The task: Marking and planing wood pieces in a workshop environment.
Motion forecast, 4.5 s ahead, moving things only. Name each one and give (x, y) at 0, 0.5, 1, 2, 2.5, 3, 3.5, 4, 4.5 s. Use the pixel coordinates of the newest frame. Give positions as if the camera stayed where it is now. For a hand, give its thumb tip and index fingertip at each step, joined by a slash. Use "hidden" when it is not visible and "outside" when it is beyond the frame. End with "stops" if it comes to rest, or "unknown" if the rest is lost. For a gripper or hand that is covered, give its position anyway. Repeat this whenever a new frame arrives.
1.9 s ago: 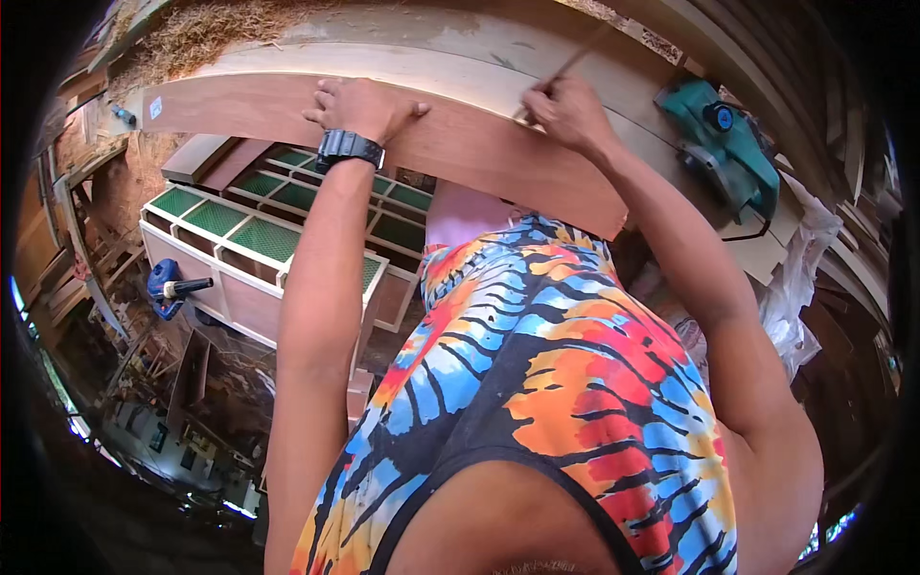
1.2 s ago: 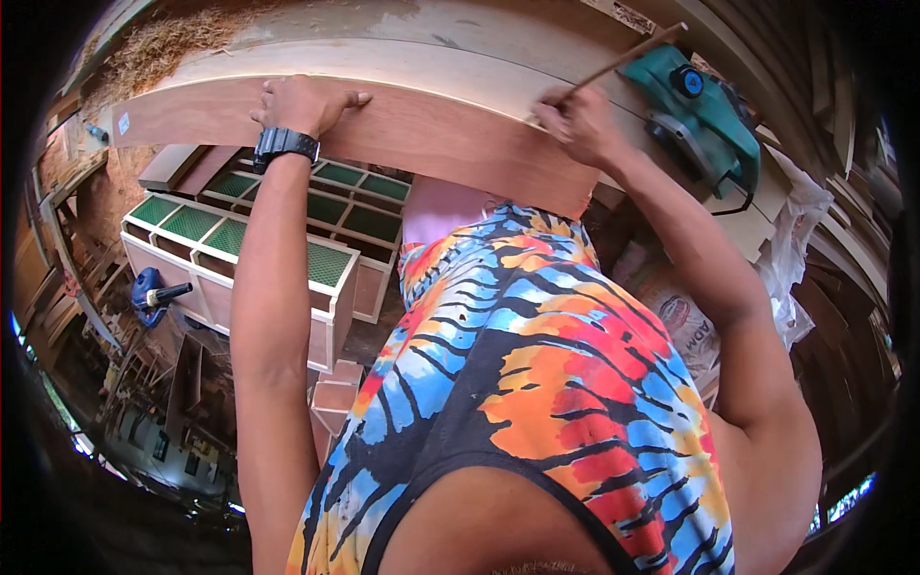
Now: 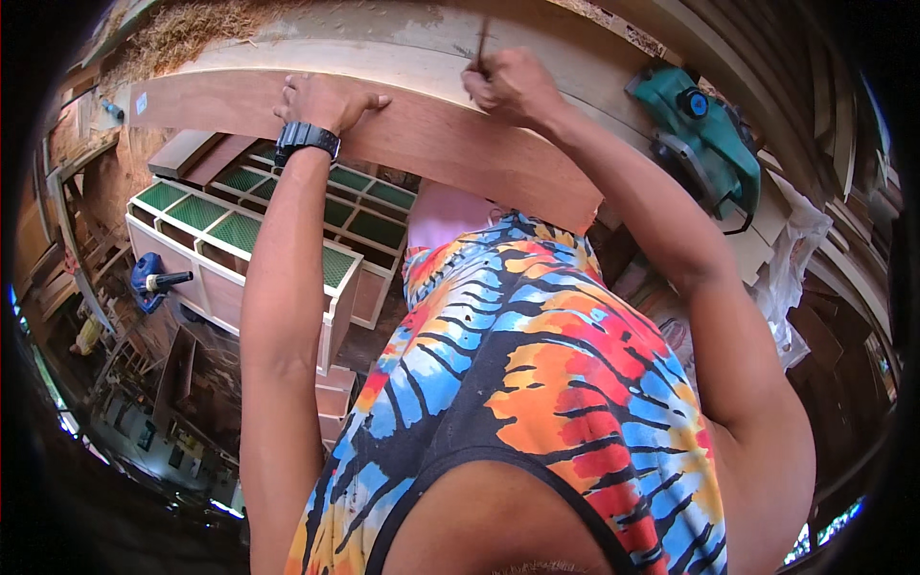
reddish plywood template: (377, 124) (377, 123) (379, 123) (370, 98) (380, 95) (378, 96) (372, 100) (355, 80) (327, 50)
long brown pencil: (480, 55) (537, 56) (618, 104) (503, 6) (482, 36) (404, 34) (629, 40) outside outside
left hand: (379, 99)/(310, 78) (377, 97)/(307, 77) (383, 99)/(312, 74) (425, 86)/(348, 58) (442, 88)/(355, 60) (446, 92)/(352, 59) (389, 81)/(351, 61) (402, 63)/(283, 40) (429, 44)/(309, 18)
right hand: (472, 76)/(476, 80) (488, 95)/(484, 95) (556, 125)/(552, 125) (429, 53)/(432, 50) (466, 59)/(470, 65) (396, 46)/(398, 43) (553, 73)/(553, 72) outside outside

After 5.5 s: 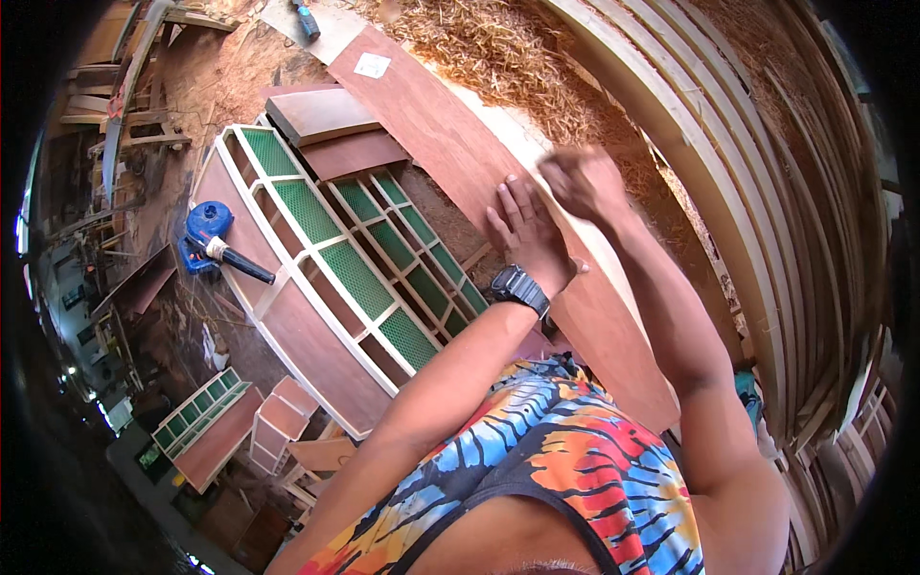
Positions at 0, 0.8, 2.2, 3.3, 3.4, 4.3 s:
reddish plywood template: (510, 208) (500, 288) (729, 298) outside stops
long brown pencil: (563, 161) (653, 330) hidden hidden hidden hidden
left hand: (582, 262)/(523, 183) (582, 254)/(521, 176) (656, 225)/(650, 216) (525, 419)/(512, 415) (525, 421)/(512, 419) (593, 409)/(583, 412)
right hand: (546, 166)/(548, 166) (664, 332)/(665, 344) (773, 423)/(760, 432) (802, 362)/(800, 362) (798, 357)/(794, 359) (750, 423)/(756, 409)

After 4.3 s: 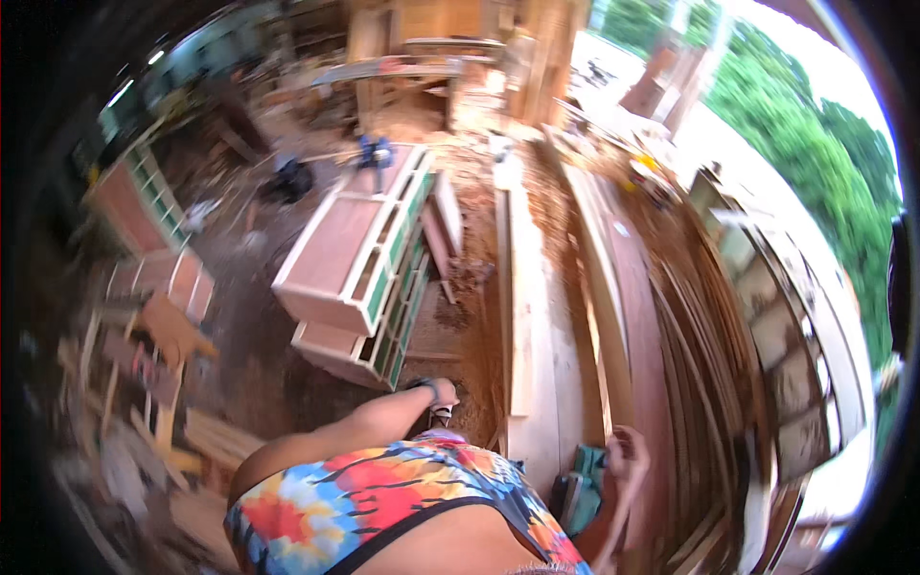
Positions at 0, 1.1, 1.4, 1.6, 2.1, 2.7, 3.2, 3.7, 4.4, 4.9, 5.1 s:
pale wooden plank: (520, 295) (520, 295) (520, 295) (520, 295) (521, 325) (511, 311) (519, 256) (531, 231) stops
left hand: (462, 399)/(448, 408) (391, 383)/(404, 386) (432, 403)/(444, 407) (483, 397)/(471, 405) (531, 398)/(500, 364) (508, 392)/(506, 391) (519, 266)/(526, 284) (529, 227)/(548, 259) (532, 224)/(549, 256) (529, 230)/(547, 262) (527, 233)/(545, 264)
right hand: (613, 436)/(620, 428) (398, 383)/(397, 394) (423, 424)/(412, 424) (553, 425)/(568, 411) (590, 491)/(614, 491) (596, 493)/(615, 495) stops

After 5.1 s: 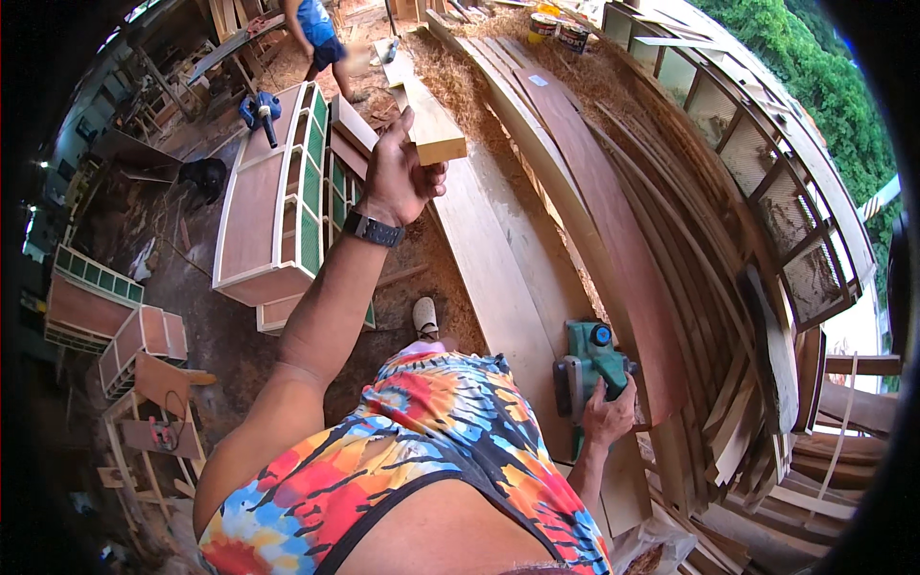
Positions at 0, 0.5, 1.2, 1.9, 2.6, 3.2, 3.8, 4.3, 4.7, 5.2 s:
pale wooden plank: (430, 115) (429, 131) (449, 158) (448, 169) (457, 198) (449, 195) (477, 181) (463, 123) (485, 204) (460, 195)
left hand: (405, 110)/(442, 136) (413, 131)/(441, 137) (446, 165)/(459, 170) (444, 187)/(453, 189) (471, 243)/(476, 232) (468, 252)/(472, 256) (491, 253)/(480, 245) (478, 160)/(475, 162) (479, 297)/(478, 292) (455, 274)/(458, 259)

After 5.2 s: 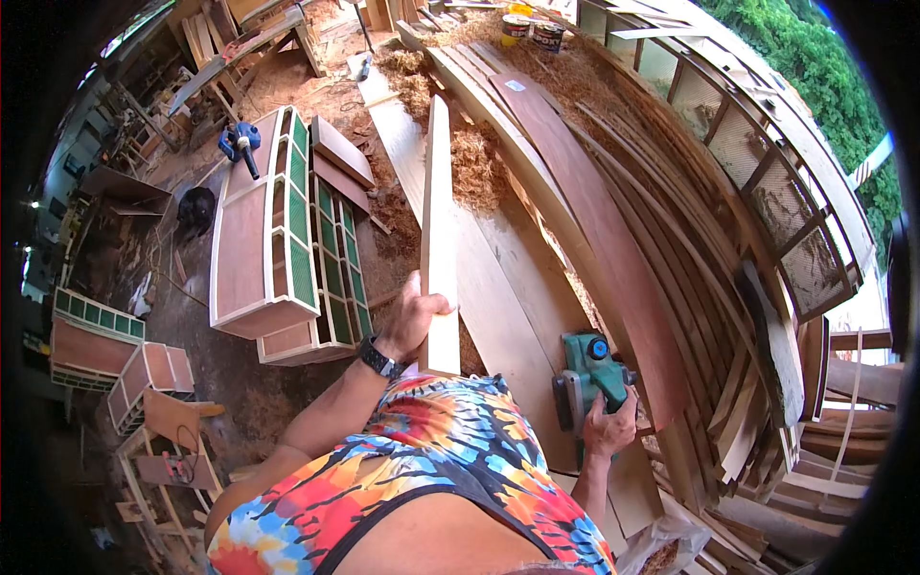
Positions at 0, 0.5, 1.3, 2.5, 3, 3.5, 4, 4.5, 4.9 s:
pale wooden plank: (438, 230) (461, 162) (388, 222) (429, 300) (395, 230) (438, 212) (476, 234) (474, 211) (465, 172)
left hand: (443, 306)/(445, 290) (483, 193)/(481, 184) (380, 325)/(370, 318) (349, 427)/(338, 415) (337, 383)/(327, 371) (461, 304)/(452, 294) (437, 335)/(434, 339) (431, 243)/(421, 235) (404, 153)/(416, 160)
right hand: (603, 395)/(628, 385) (604, 395)/(628, 385) (604, 395)/(628, 384) (411, 324)/(450, 293) (352, 258)/(399, 233) (427, 230)/(437, 205) (468, 269)/(476, 242) (472, 261)/(481, 232) (470, 262)/(500, 235)

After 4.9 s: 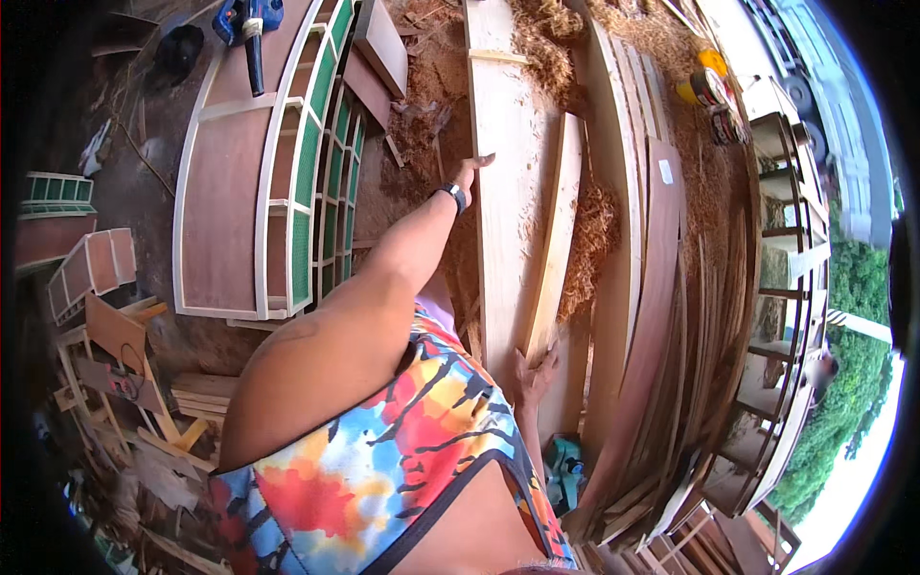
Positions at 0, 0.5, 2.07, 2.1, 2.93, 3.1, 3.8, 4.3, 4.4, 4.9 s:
pale wooden plank: (556, 237) (554, 246) (550, 241) (550, 241) (512, 205) (549, 218) (583, 233) (553, 167) (540, 148) (571, 132)
left hand: (492, 156)/(497, 160) (459, 115)/(474, 119) (475, 86)/(470, 91) (477, 86)/(472, 91) (458, 73)/(450, 90) (459, 73)/(454, 90) (463, 70)/(455, 92) (454, 80)/(440, 93) stops
right hand: (516, 352)/(557, 340) (557, 350)/(579, 356) (566, 328)/(589, 332) (560, 324)/(594, 324) (522, 271)/(530, 238) (546, 262)/(560, 237) (591, 249)/(602, 235) (561, 199)/(568, 179) (547, 182)/(554, 163) (574, 131)/(579, 121)

